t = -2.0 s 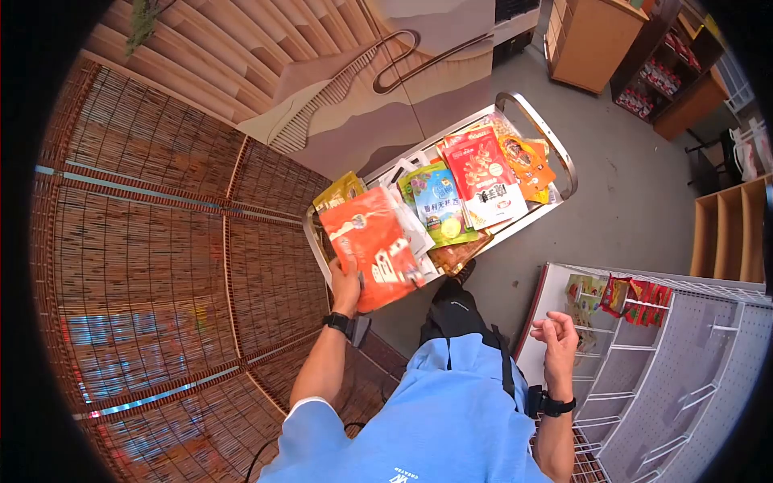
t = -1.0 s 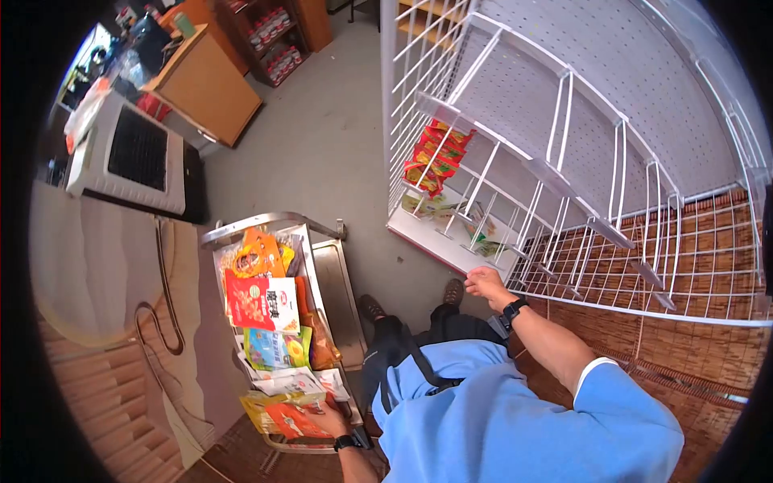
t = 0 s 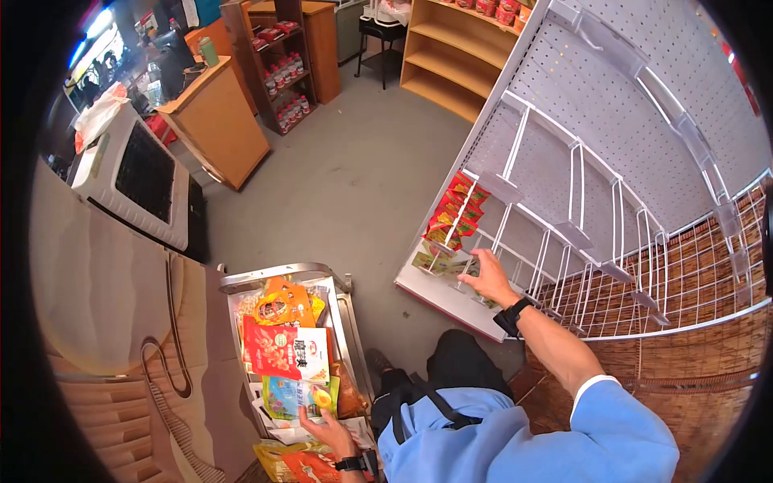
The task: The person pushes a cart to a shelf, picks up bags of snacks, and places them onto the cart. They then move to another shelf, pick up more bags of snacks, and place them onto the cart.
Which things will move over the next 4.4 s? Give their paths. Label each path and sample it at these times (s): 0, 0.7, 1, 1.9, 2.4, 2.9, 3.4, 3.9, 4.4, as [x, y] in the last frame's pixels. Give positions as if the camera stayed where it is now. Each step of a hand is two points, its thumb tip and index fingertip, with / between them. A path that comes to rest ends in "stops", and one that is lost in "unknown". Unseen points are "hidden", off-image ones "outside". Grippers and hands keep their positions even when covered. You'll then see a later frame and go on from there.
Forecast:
bunch of red snack packets: [457, 211] [457, 211] [453, 212] [445, 228] [447, 225] [443, 232] [439, 274] [417, 322] [380, 382]
left hand: [321, 412]/[301, 408] [334, 406]/[317, 401] [355, 430]/[343, 427] [351, 421]/[345, 419] [351, 416]/[345, 413] [353, 419]/[348, 416] [356, 419]/[351, 416] [388, 393]/[355, 384] [389, 396]/[360, 393]
right hand: [463, 275]/[473, 255] [480, 202]/[486, 192] [474, 197]/[479, 190] [469, 215]/[468, 213] [453, 233]/[463, 223] [457, 233]/[461, 228] [461, 267]/[462, 264] [436, 319]/[435, 316] [394, 375]/[396, 371]

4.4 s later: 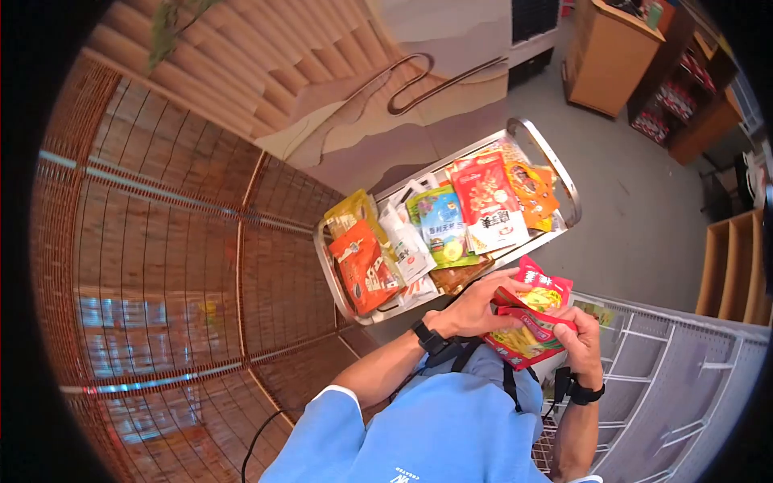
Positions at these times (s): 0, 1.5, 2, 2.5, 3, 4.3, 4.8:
bunch of red snack packets: [529, 314] [365, 220] [376, 218] [395, 213] [398, 212] [397, 219] [397, 219]
left hand: [516, 326]/[517, 298] [370, 235]/[340, 234] [398, 241]/[364, 218] [396, 241]/[361, 216] [395, 245]/[358, 217] [459, 291]/[462, 283] [490, 293]/[494, 287]
right hand: [554, 328]/[552, 327] [536, 319]/[536, 319] [525, 323]/[526, 321] [525, 325]/[526, 324] [534, 327]/[535, 326] [526, 409]/[520, 411] [510, 413]/[510, 415]

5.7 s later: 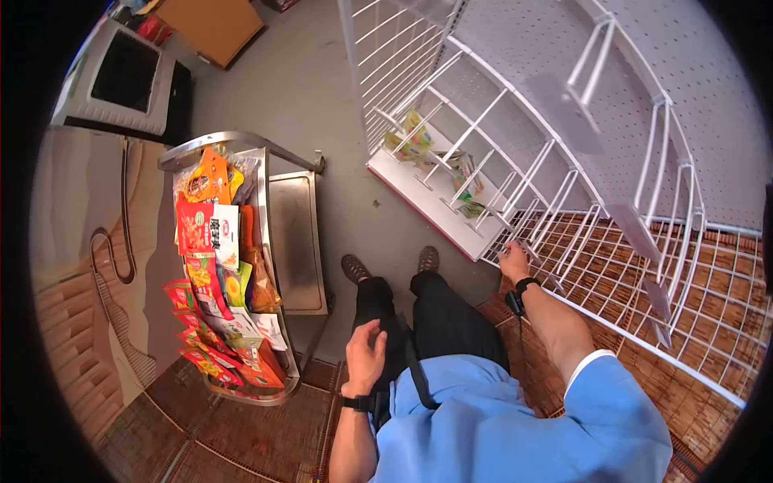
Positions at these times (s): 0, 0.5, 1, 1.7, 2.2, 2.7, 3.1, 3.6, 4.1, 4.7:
bright green plum snack bag: [471, 208] [471, 208] [452, 253] [406, 270] [398, 263] [396, 266] [402, 264] [388, 259] [383, 261] [378, 264]
green and white konjac snack bag: [466, 179] [466, 179] [466, 179] [466, 179] [443, 215] [407, 261] [407, 257] [391, 257] [390, 253] [403, 269]
cream snack bag with green patch: [435, 161] [435, 161] [435, 161] [435, 161] [435, 161] [435, 161] [435, 161] [432, 162] [412, 220] [402, 249]
cream snack bag with green patch: hidden hidden hidden hidden [424, 158] [424, 158] [424, 158] [430, 158] [393, 206] [366, 241]
left hand: [382, 334]/[376, 322] [374, 318]/[370, 312] [411, 293]/[406, 276] [403, 290]/[412, 282] [398, 278]/[404, 273] [402, 276]/[404, 272] [401, 276]/[403, 273] [388, 267]/[391, 260] [388, 265]/[390, 262] [380, 269]/[380, 265]
right hand: [497, 254]/[503, 248] [496, 217]/[500, 212] [477, 262]/[477, 260] [474, 190]/[482, 182] [460, 221]/[460, 218] [416, 273]/[414, 271] [417, 238]/[418, 230] [446, 173]/[451, 170] [427, 214]/[426, 211] [400, 200]/[404, 189]

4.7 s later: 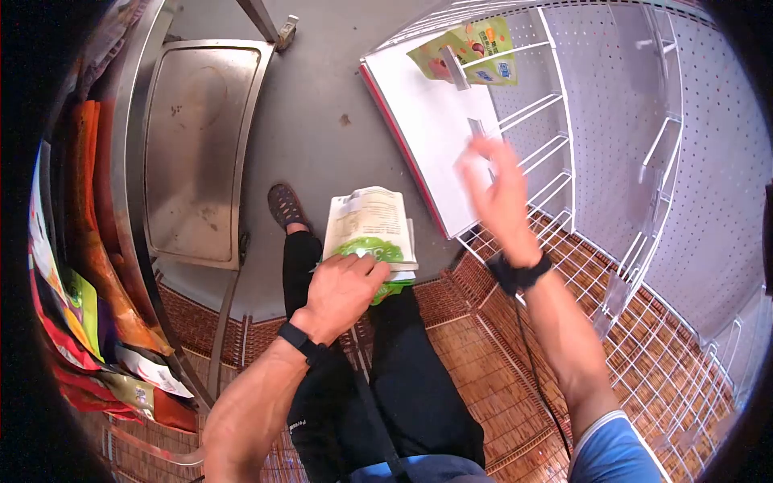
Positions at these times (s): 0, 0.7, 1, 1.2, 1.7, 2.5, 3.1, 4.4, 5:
bright green plum snack bag: [386, 291] [346, 294] [338, 286] [339, 283] [342, 331] outside hidden hidden hidden
green and white konjac snack bag: [402, 277] [349, 283] [341, 275] [341, 271] hidden hidden hidden hidden hidden
cream snack bag with green patch: [409, 242] [358, 237] [349, 225] [347, 221] hidden hidden hidden hidden hidden
cream snack bag with green patch: [368, 233] [312, 240] [300, 231] [300, 228] [271, 300] hidden hidden hidden hidden
pair of light green passion fruit snack bags: [466, 56] [458, 67] [426, 94] [421, 92] [351, 242] outside hidden [717, 379] hidden
left hand: [371, 283]/[376, 277] [326, 291]/[329, 286] [317, 285]/[321, 277] [317, 282]/[321, 273] [322, 325]/[325, 282] unknown
right hand: [463, 168]/[475, 150] [470, 83]/[480, 88] [461, 105]/[474, 109] [451, 127]/[461, 130] [404, 310]/[412, 304] unknown

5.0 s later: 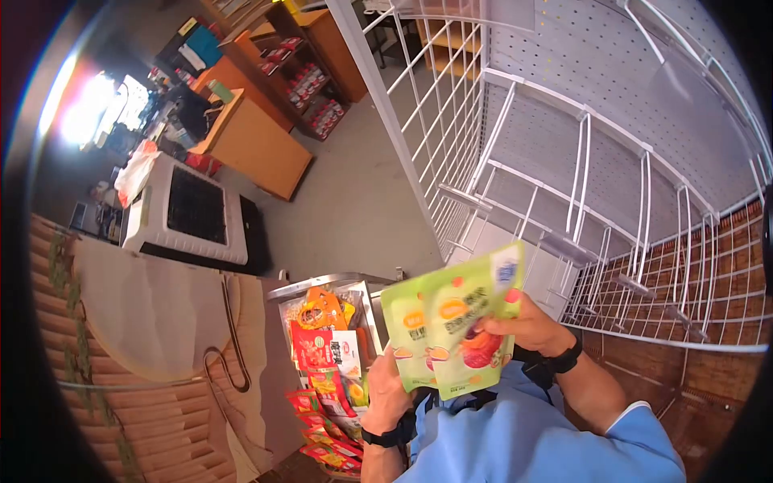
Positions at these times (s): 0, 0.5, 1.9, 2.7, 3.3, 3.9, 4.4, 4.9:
bright green plum snack bag: hidden hidden [435, 374] [426, 380] [428, 380] [427, 378] [404, 355] [414, 356]
cream snack bag with green patch: hidden hidden hidden hidden hidden hidden [396, 337] [417, 337]
pair of light green passion fruit snack bags: [459, 322] [447, 324] [495, 198] [484, 133] [509, 132] [496, 127] [491, 110] [494, 117]
left hand: [424, 372]/[422, 358] [412, 363]/[414, 350] [407, 371]/[410, 364] [398, 374]/[403, 371] [398, 373]/[406, 366] [398, 373]/[403, 371] [383, 369]/[386, 353] [391, 365]/[397, 356]
right hand: [488, 325]/[473, 299] [469, 328]/[462, 308] [555, 189]/[553, 185] [549, 108]/[543, 106] [575, 114]/[561, 96] [561, 112]/[554, 97] [555, 95]/[564, 95] [560, 95]/[567, 93]

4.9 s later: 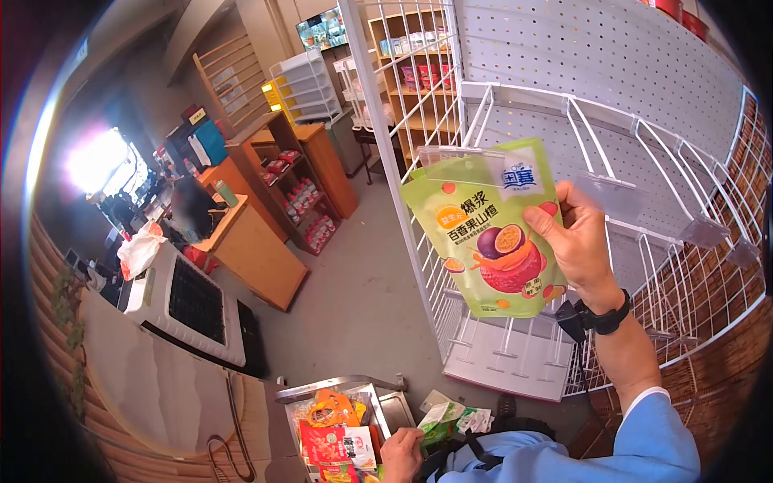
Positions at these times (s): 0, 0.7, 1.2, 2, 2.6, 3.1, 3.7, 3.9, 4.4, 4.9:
bright green plum snack bag: [435, 432] [436, 429] [435, 432] [461, 415] [473, 378] [472, 389] [407, 430] [407, 442] [451, 453] [436, 427]
cream snack bag with green patch: [435, 417] [435, 414] [431, 417] [432, 400] [432, 385] [435, 397] [376, 436] [381, 449] [426, 461] [413, 431]
pair of light green passion fruit snack bags: [488, 231] [503, 203] [492, 186] [492, 186] [492, 186] [492, 186] [492, 186] [492, 186] hidden hidden
left hand: [414, 443]/[419, 435] [418, 435]/[421, 430] [418, 439]/[421, 431] [443, 417]/[436, 403] [451, 420]/[435, 407] [456, 421]/[438, 411] [408, 440]/[393, 438] [410, 450]/[396, 449] [450, 455]/[443, 459] [435, 430]/[433, 433]
right hand: [527, 211]/[530, 208] [532, 176]/[536, 178] [548, 185]/[559, 164] [470, 411]/[468, 400] [484, 364]/[477, 356] [484, 374]/[479, 366] [492, 402]/[493, 401] [501, 412]/[504, 410] [475, 408]/[482, 404] [474, 424]/[486, 418]

